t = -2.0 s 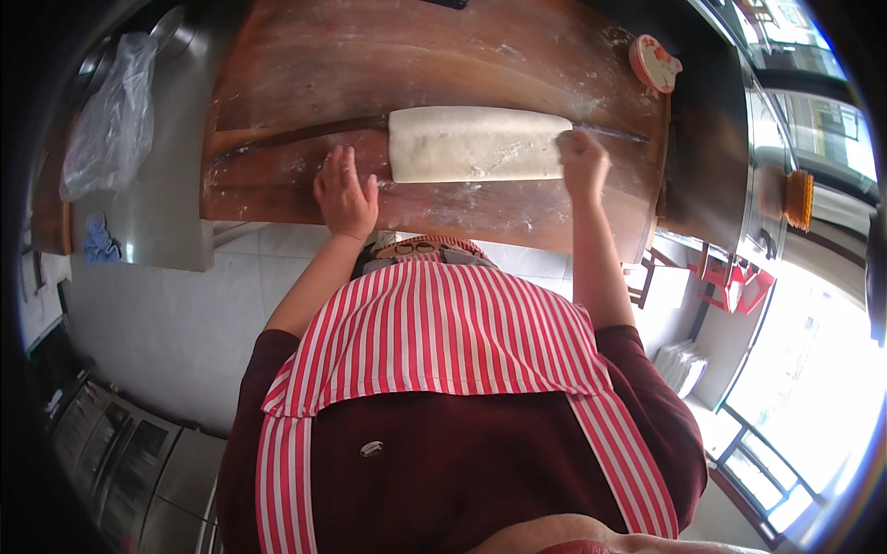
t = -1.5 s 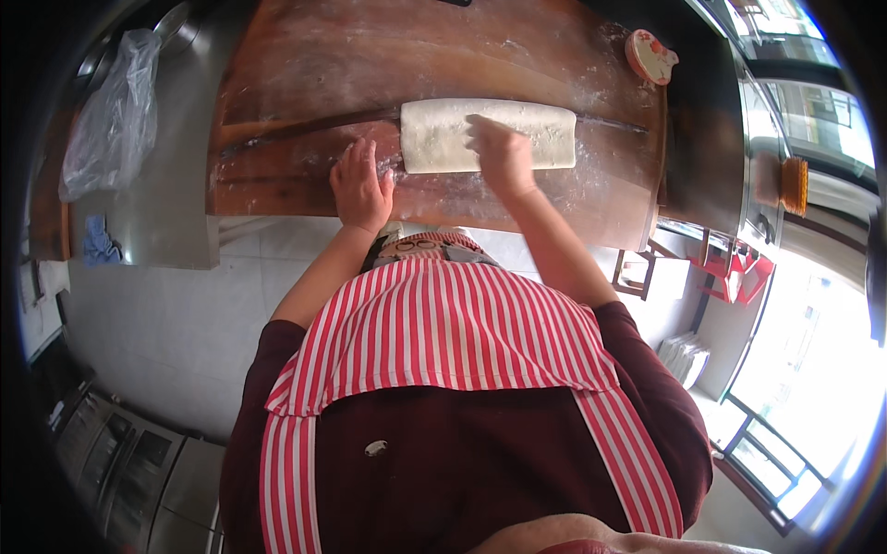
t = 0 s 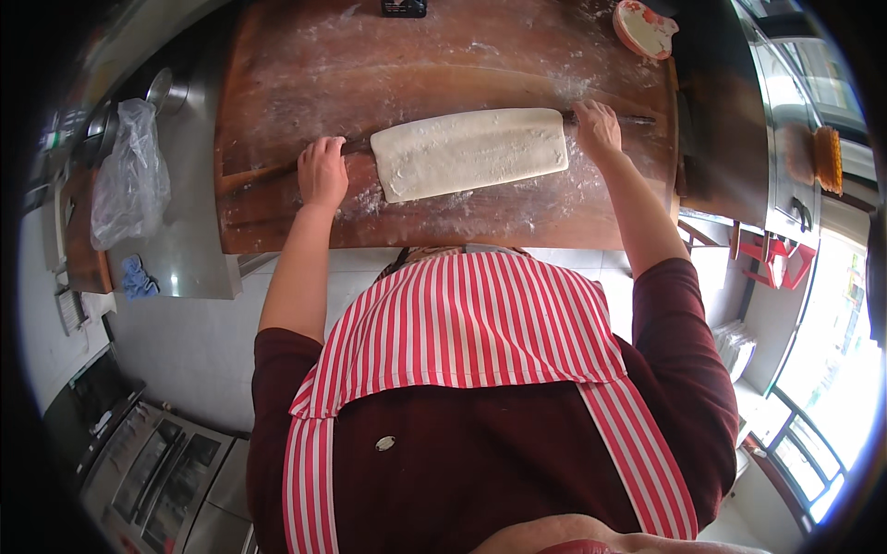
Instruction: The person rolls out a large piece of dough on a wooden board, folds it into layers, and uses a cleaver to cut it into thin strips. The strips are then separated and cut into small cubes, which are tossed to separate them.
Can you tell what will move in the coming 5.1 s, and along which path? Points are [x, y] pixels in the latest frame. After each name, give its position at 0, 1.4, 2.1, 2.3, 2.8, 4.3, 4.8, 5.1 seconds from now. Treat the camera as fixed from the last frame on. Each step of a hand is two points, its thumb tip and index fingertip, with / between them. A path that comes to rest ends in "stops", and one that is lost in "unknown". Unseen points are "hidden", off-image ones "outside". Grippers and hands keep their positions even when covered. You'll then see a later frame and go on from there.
long dark wooden rolling pin: [457, 127] [465, 151] [460, 136] [475, 130] [487, 151] [683, 182] [676, 160] [674, 167]
left hand: [339, 159]/[339, 137] [357, 194]/[350, 178] [355, 163]/[351, 148] [422, 148]/[420, 132] [331, 147]/[326, 146] [384, 145]/[381, 106] [418, 149]/[419, 113] [444, 150]/[444, 114]
right hand: [582, 119]/[573, 105] [592, 141]/[591, 134] [590, 122]/[591, 118] [580, 120]/[579, 117] [615, 163]/[613, 161] [653, 279]/[658, 284] [660, 241]/[666, 245] [667, 212]/[670, 213]

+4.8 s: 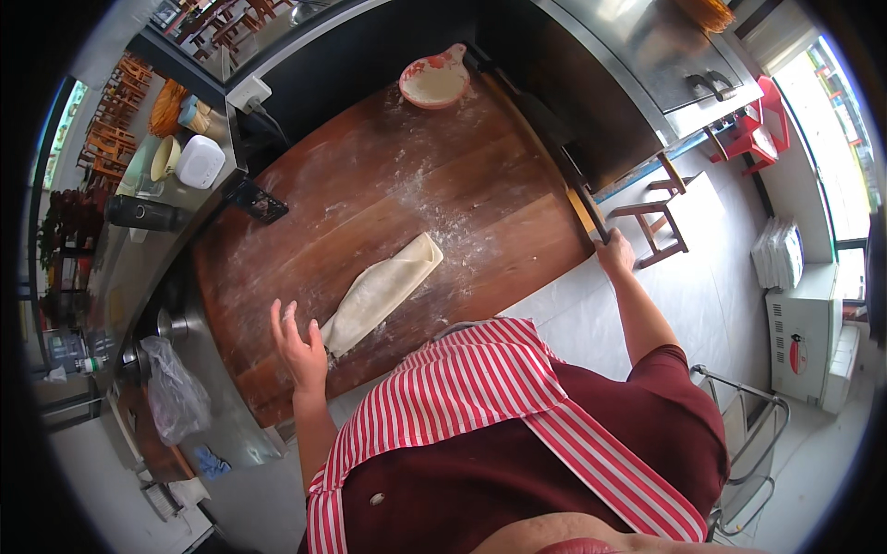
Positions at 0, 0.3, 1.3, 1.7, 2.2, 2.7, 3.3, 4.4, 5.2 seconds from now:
long dark wooden rolling pin: [557, 159] [558, 168] [564, 182] [564, 182] [564, 182] [564, 182] [562, 179] [564, 189] [565, 182]
dark steel cleaver: hidden hidden [551, 140] [551, 140] [555, 141] [558, 142] [560, 145] [587, 167] [608, 164]
left hand: [311, 324]/[294, 304] [325, 316]/[308, 295] [422, 272]/[412, 246] [419, 281]/[411, 256] [428, 284]/[421, 259] [499, 252]/[501, 225] [578, 204]/[579, 203] [582, 220]/[583, 219] [596, 224]/[594, 225]
right hand: [598, 241]/[608, 239] [583, 212]/[590, 209] [568, 178]/[568, 174] [566, 182]/[570, 178] [564, 181]/[574, 177] [567, 182]/[576, 181] [568, 185]/[574, 183] [624, 212]/[613, 221] [647, 226]/[632, 230]

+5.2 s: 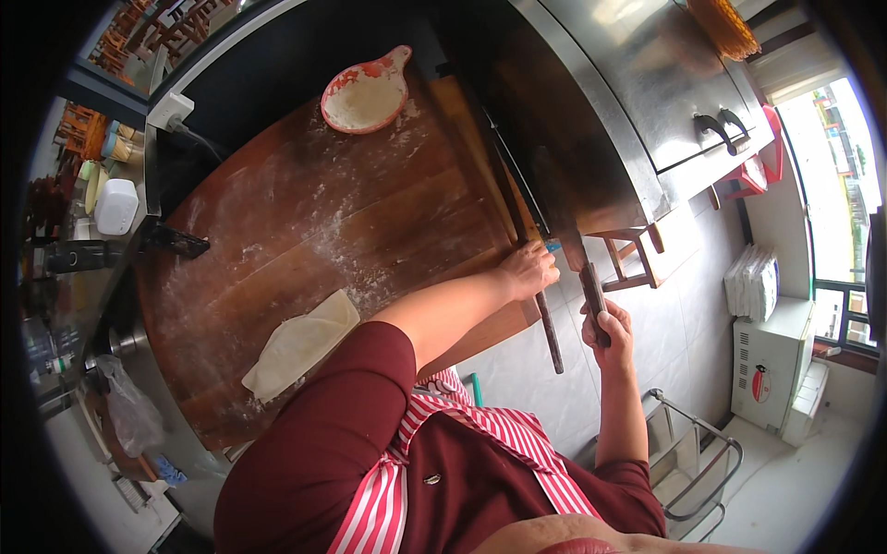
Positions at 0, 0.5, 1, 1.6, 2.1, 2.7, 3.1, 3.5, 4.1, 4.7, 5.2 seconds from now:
long dark wooden rolling pin: [517, 224] [501, 235] stops
dark steel cleaver: [568, 229] [571, 253] [393, 297] [375, 297] [356, 303] [351, 284] [352, 301] [351, 313] [337, 298] [341, 330] [338, 332]
left hand: [548, 279]/[546, 279] [462, 336]/[472, 316] [319, 352]/[296, 321] [344, 363]/[339, 330] [351, 318]/[354, 299] [348, 319]/[350, 303] [346, 322]/[353, 309] [345, 326]/[350, 311] [341, 332]/[347, 316] [333, 335]/[338, 323] [330, 342]/[335, 328]
right hand: [603, 314]/[585, 310] [555, 372]/[550, 320] [399, 330]/[404, 340] [388, 333]/[401, 321] [381, 342]/[383, 326] [376, 326]/[375, 311] [380, 341]/[379, 326] [379, 350]/[378, 334] [369, 338]/[365, 325] [373, 363]/[368, 348] [368, 367]/[365, 354]

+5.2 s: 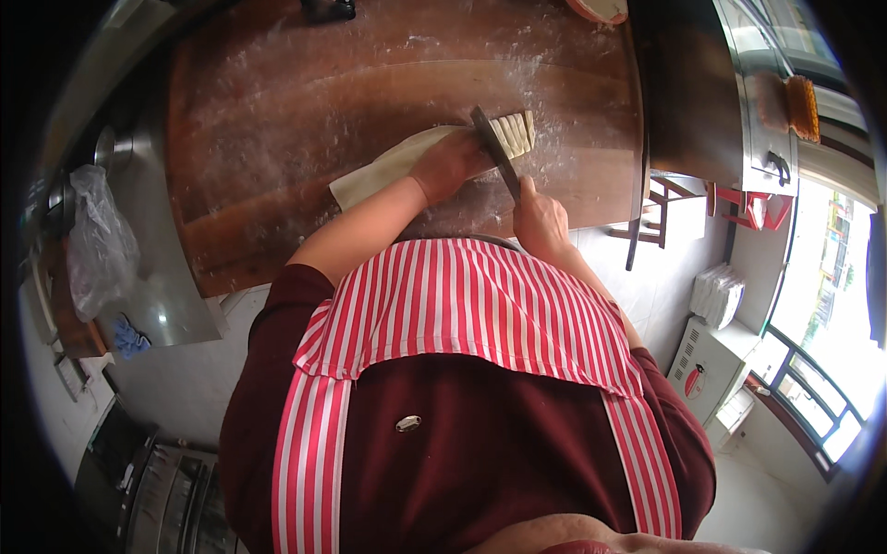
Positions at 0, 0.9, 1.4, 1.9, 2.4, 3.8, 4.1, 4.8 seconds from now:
dark steel cleaver: [499, 158] [484, 147] [467, 125] [462, 120] [455, 122] [446, 170] [433, 140] [423, 150]
left hand: [478, 166]/[497, 153] [470, 169]/[485, 152] [463, 172]/[477, 158] [455, 172]/[469, 161] [449, 172]/[458, 160] [426, 181]/[439, 167] [422, 182]/[433, 168] [419, 180]/[427, 166]
right hand: [522, 203]/[524, 188] [508, 191]/[510, 178] [493, 171]/[495, 159] [485, 161]/[488, 146] [479, 166]/[481, 148] [469, 201]/[473, 185] [457, 179]/[459, 161] [444, 190]/[448, 172]

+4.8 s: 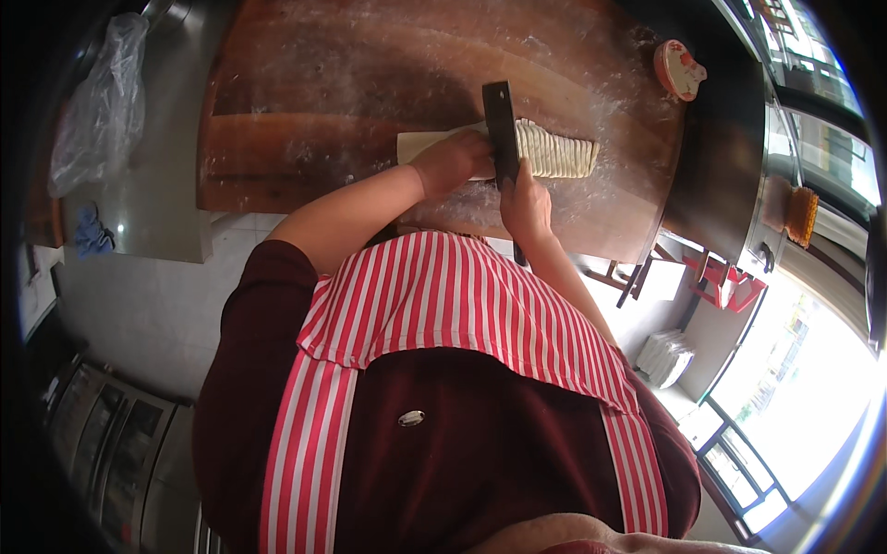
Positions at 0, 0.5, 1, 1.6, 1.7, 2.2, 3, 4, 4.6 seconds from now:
dark steel cleaver: [503, 140] [499, 163] [489, 164] [476, 130] [484, 128] [472, 140] [455, 113] [443, 171] [429, 164]
left hand: [489, 166]/[498, 156] [475, 164]/[491, 154] [469, 166]/[484, 159] [467, 165]/[479, 159] [457, 165]/[470, 158] [444, 164]/[458, 157] [432, 163]/[445, 156] [418, 161]/[429, 152] [410, 167]/[422, 158]
right hand: [510, 184]/[519, 169] [510, 209]/[517, 195] [497, 205]/[507, 188] [486, 176]/[495, 163] [490, 175]/[501, 164] [481, 185]/[489, 173] [465, 162]/[475, 144] [456, 206]/[465, 187] [444, 206]/[453, 189]

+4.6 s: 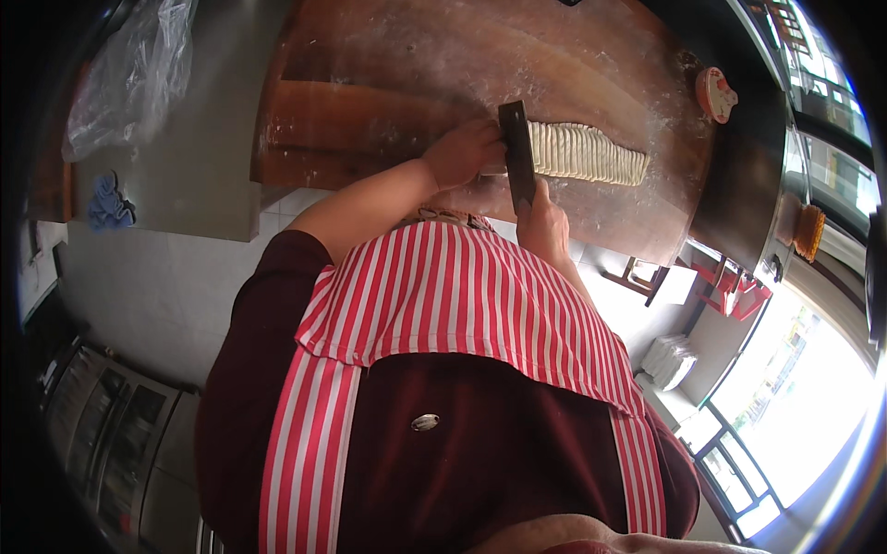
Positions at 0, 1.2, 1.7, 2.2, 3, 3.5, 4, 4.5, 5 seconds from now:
dark steel cleaver: [518, 159] [502, 136] [492, 147] [595, 150] [677, 173] stops
left hand: [491, 159]/[504, 152] [470, 154]/[482, 145] [463, 154]/[473, 145] [464, 149]/[466, 142] [502, 163]/[496, 138] [556, 178]/[556, 150] [555, 173]/[559, 143] [553, 171]/[557, 146] [546, 167]/[548, 144]
right hand: [524, 201]/[533, 186] [513, 176]/[517, 160] [503, 184]/[510, 167] [587, 184]/[598, 169] [635, 188]/[640, 170] [573, 174]/[583, 145] [574, 171]/[588, 139] [562, 166]/[569, 139] [549, 168]/[552, 139]

